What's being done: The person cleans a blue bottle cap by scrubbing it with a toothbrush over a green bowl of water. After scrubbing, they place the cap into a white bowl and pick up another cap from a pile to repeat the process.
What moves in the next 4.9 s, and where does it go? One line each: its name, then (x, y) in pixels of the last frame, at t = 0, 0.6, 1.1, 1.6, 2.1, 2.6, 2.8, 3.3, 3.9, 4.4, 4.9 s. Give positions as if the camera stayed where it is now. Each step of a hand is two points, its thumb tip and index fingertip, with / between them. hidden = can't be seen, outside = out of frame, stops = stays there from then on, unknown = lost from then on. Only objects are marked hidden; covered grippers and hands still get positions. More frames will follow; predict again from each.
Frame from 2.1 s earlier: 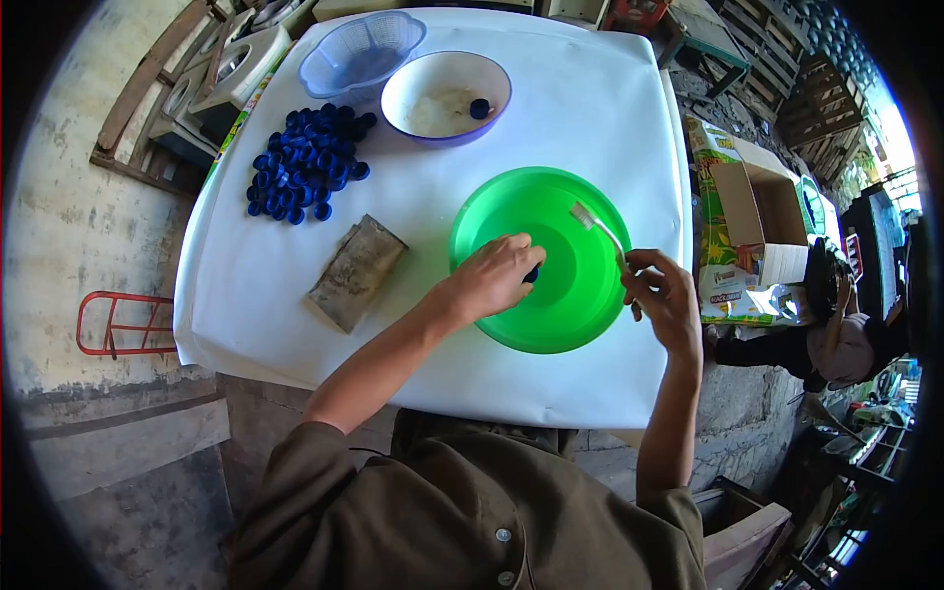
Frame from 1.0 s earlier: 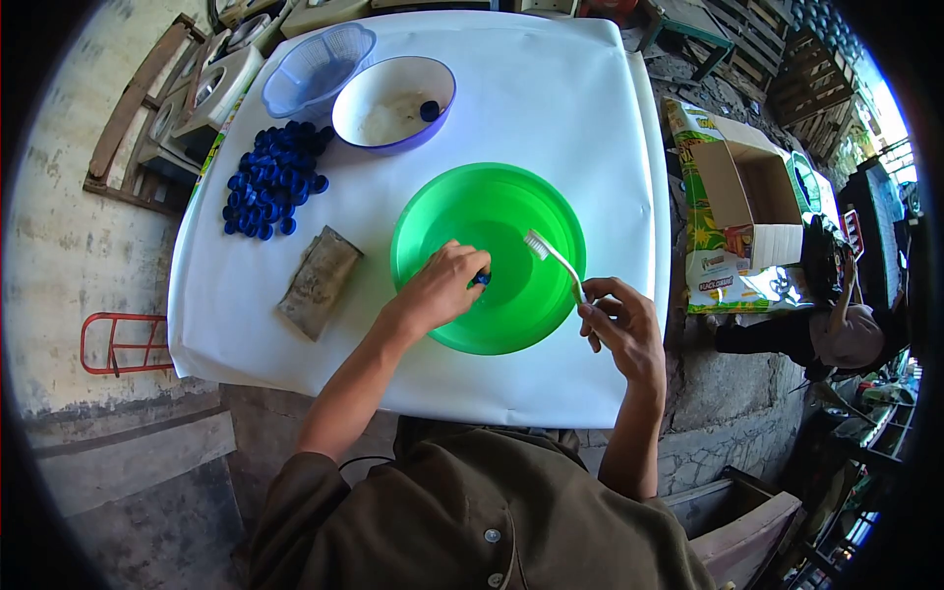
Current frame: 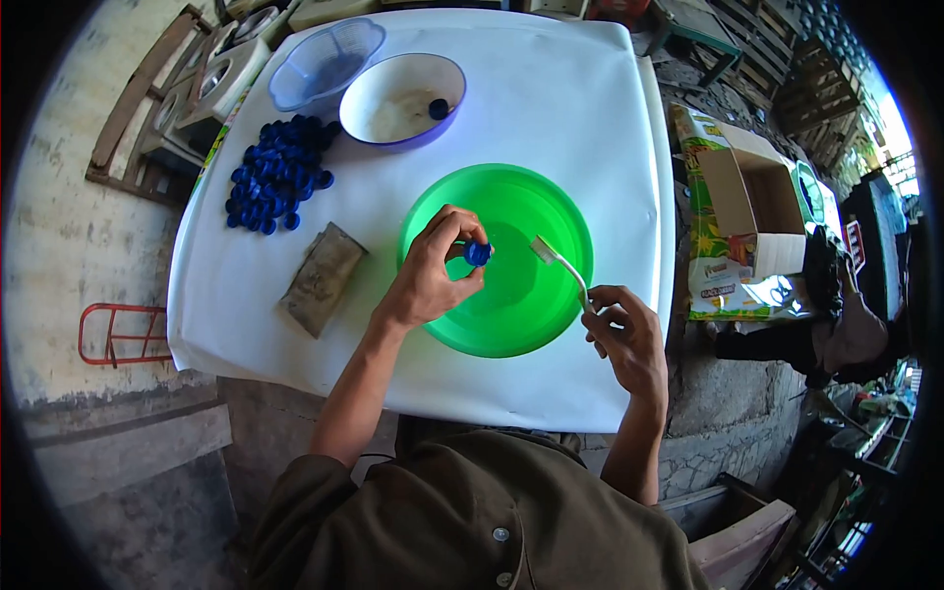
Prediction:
blue bottle cap: (478, 254) (478, 247) (478, 243) (487, 246) (477, 236) (470, 243) (471, 248) (470, 242) (469, 230) (470, 240) (467, 245)
green and white toothbrush: (575, 276) (557, 276) (533, 268) (527, 269) (520, 277) (515, 277) (520, 269) (511, 275) (511, 274) (528, 264) (526, 263)
left hand: (482, 265)/(480, 240) (486, 261)/(483, 233) (484, 258)/(484, 234) (486, 256)/(498, 229) (466, 233)/(483, 224) (456, 228)/(480, 237) (455, 228)/(480, 242) (456, 228)/(477, 246) (462, 232)/(476, 219) (463, 248)/(472, 222) (461, 263)/(466, 225)
right hand: (583, 319)/(587, 300) (566, 316)/(566, 286) (549, 316)/(536, 265) (538, 311)/(527, 260) (539, 318)/(523, 270) (534, 317)/(517, 269) (538, 314)/(519, 267) (533, 316)/(511, 270) (528, 319)/(510, 270) (542, 312)/(529, 261) (542, 308)/(530, 255)

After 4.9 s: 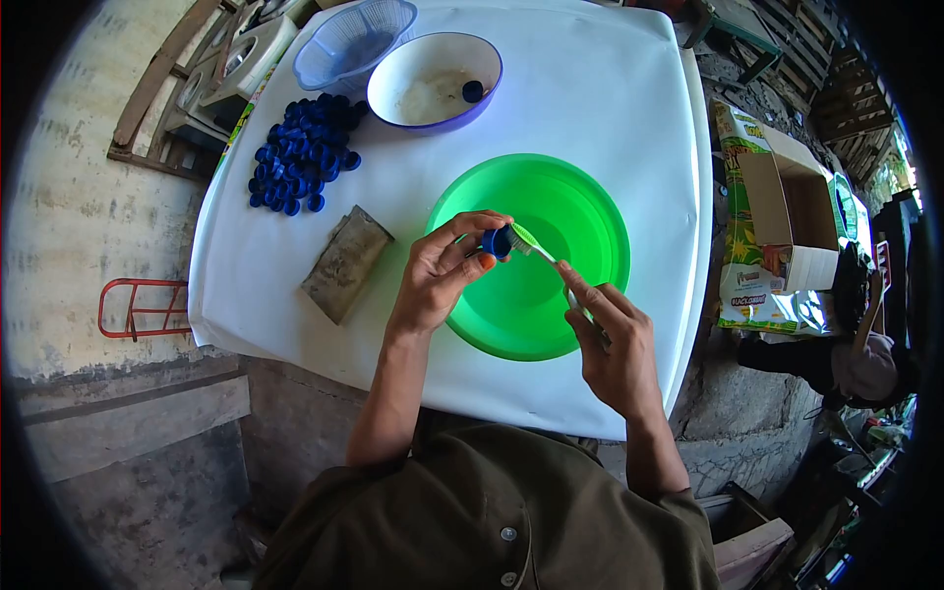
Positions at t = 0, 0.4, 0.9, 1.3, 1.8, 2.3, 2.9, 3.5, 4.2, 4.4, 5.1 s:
green and white toothbrush: (559, 267) (549, 272) (544, 286) (557, 271) (540, 282) (525, 284) (547, 272) (546, 277) (557, 275) (549, 279) (546, 284)
left hand: (490, 262)/(497, 221) (489, 259)/(500, 219) (486, 254)/(501, 221) (485, 251)/(503, 219) (485, 234)/(510, 216) (472, 224)/(506, 212) (480, 229)/(508, 210) (480, 233)/(502, 217) (482, 245)/(508, 221) stops
right hand: (572, 315)/(564, 259) (566, 318)/(551, 268) (561, 330)/(547, 278) (566, 323)/(554, 272) (553, 327)/(539, 279) (543, 324)/(528, 279) (563, 319)/(548, 272) (563, 323)/(549, 273) (572, 326)/(559, 274) (566, 326)/(552, 278) (570, 329)/(549, 282)

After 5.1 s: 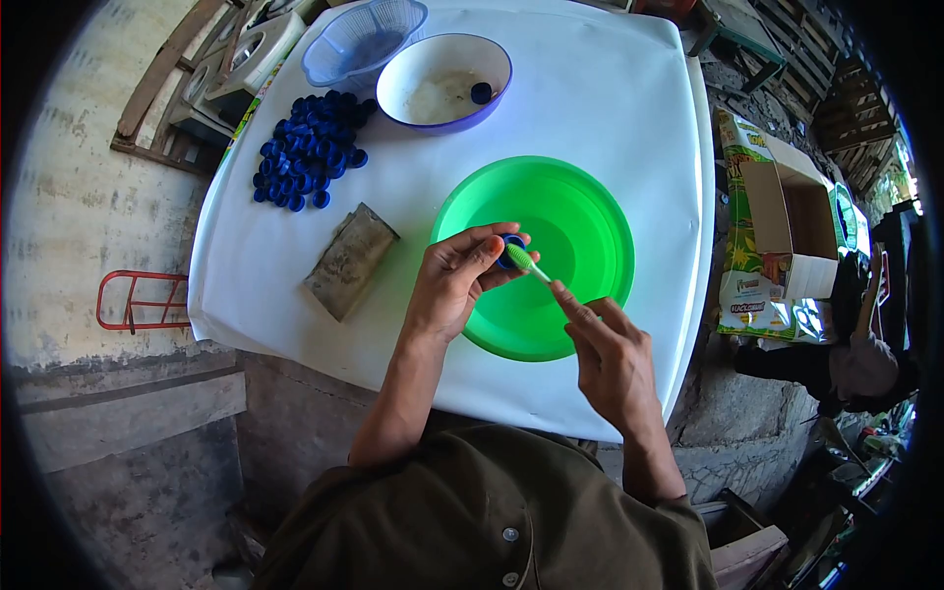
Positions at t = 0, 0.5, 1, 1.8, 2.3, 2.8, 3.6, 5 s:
blue bottle cap: (509, 251) (512, 251) (512, 244) (514, 247) (510, 245) (512, 258) (514, 281) (507, 234)
green and white toothbrush: (553, 285) (560, 279) (548, 286) (547, 293) (552, 285) (565, 281) (585, 284) (552, 289)
left hand: (493, 240)/(517, 228) (501, 252)/(520, 228) (499, 249)/(516, 221) (493, 249)/(516, 228) (497, 263)/(511, 226) (505, 275)/(513, 240) (508, 289)/(514, 267) (485, 241)/(507, 218)
right hand: (575, 330)/(556, 282) (576, 324)/(566, 274) (562, 331)/(552, 281) (568, 332)/(550, 290) (570, 332)/(556, 282) (574, 339)/(566, 283) (609, 312)/(595, 287) (562, 325)/(559, 288)

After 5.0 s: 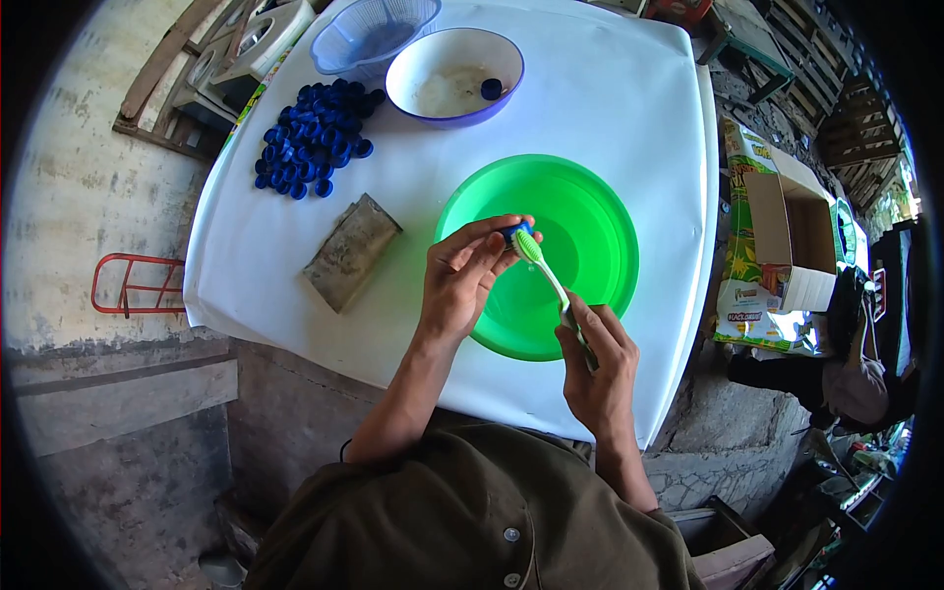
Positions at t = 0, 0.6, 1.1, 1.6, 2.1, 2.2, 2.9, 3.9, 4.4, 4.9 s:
blue bottle cap: (515, 232) (505, 227) (502, 234) (498, 241) (491, 227) (486, 221) (523, 237) (523, 247) (498, 233) (495, 245)
green and white toothbrush: (558, 289) (549, 287) (556, 290) (551, 282) (531, 291) (559, 299) (583, 280) (547, 293) (536, 302) (544, 296)
left hand: (493, 237)/(515, 215) (482, 231)/(506, 209) (480, 239)/(500, 213) (471, 242)/(488, 217) (457, 231)/(468, 205) (456, 225)/(466, 201) (513, 242)/(519, 218) (494, 255)/(511, 228) (470, 241)/(493, 216) (466, 249)/(495, 223)
right hand: (565, 325)/(565, 288) (556, 324)/(556, 284) (558, 328)/(561, 288) (550, 328)/(552, 283) (540, 332)/(541, 290) (557, 340)/(563, 303) (573, 328)/(582, 298) (550, 330)/(552, 289) (542, 339)/(544, 299) (541, 339)/(543, 297)

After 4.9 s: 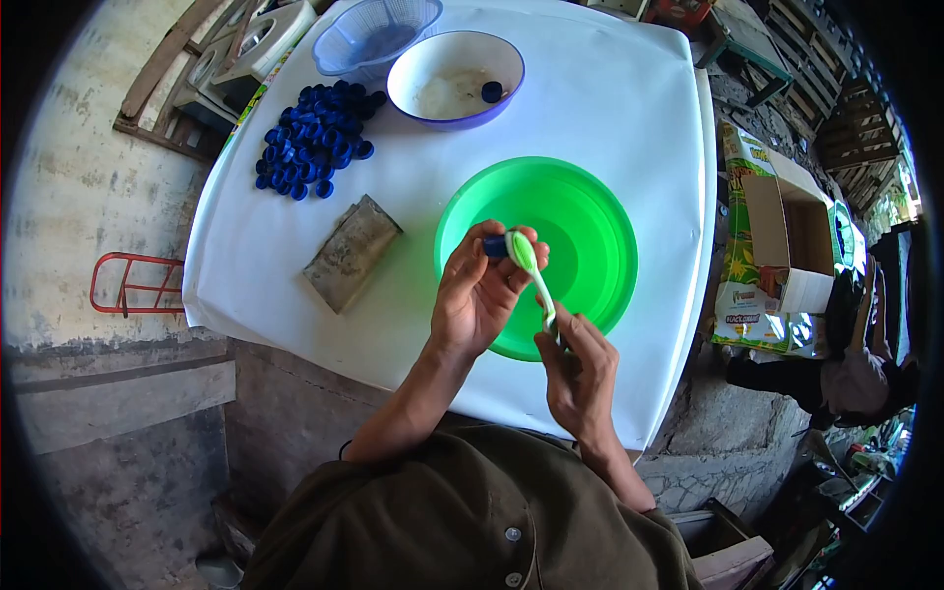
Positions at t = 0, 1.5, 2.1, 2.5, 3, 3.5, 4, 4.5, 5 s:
green and white toothbrush: (544, 296) (554, 297) (591, 288) (552, 288) (548, 286) (537, 305) (548, 297) (540, 315) (564, 305)
left hand: (467, 250)/(496, 224) (476, 252)/(493, 224) (477, 231)/(495, 217) (490, 244)/(510, 225) (485, 251)/(511, 227) (446, 237)/(484, 214) (455, 253)/(501, 229) (445, 241)/(476, 211) (472, 249)/(498, 212)
right hand: (540, 339)/(543, 298) (548, 337)/(548, 304) (578, 336)/(580, 308) (549, 335)/(555, 304) (544, 332)/(552, 294) (531, 343)/(536, 313) (537, 342)/(535, 313) (534, 354)/(529, 329) (556, 346)/(550, 320)

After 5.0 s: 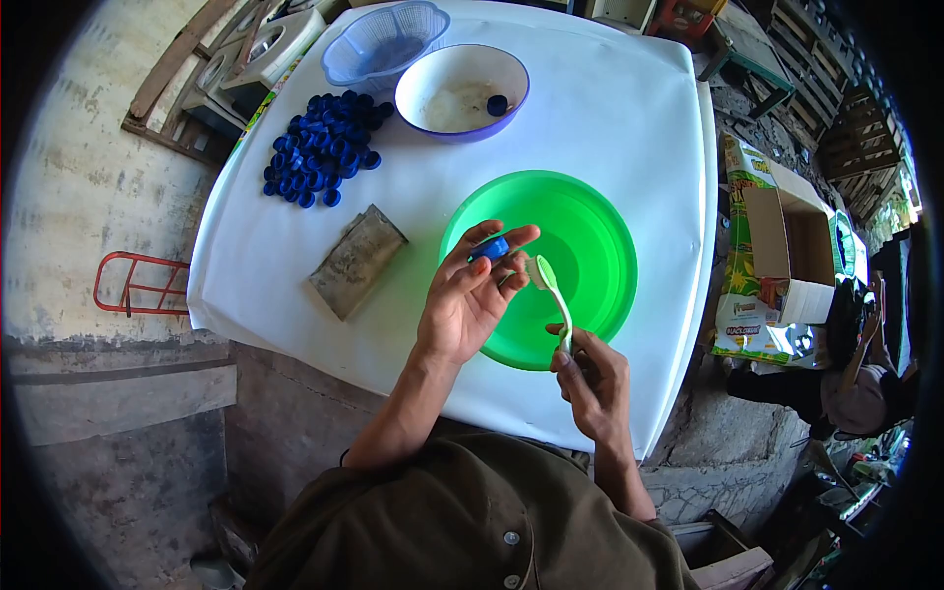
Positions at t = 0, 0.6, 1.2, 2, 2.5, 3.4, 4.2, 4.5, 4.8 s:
blue bottle cap: (491, 251) (515, 262) (489, 259) (499, 258) (531, 272) (540, 276) (509, 250) (513, 250) (518, 254)
green and white toothbrush: (565, 316) (540, 314) (539, 318) (551, 303) (620, 293) (624, 291) (588, 267) (564, 294) (553, 299)
left hand: (476, 260)/(502, 224) (481, 266)/(531, 242) (462, 261)/(513, 234) (468, 257)/(536, 233) (535, 285)/(530, 262) (537, 292)/(548, 264) (512, 268)/(501, 220) (519, 270)/(496, 221) (523, 274)/(496, 226)
right hand: (556, 356)/(550, 330) (533, 354)/(537, 327) (529, 360)/(530, 332) (538, 350)/(537, 329) (611, 339)/(606, 323) (627, 333)/(629, 317) (604, 310)/(607, 284) (578, 330)/(576, 293) (568, 334)/(564, 296)

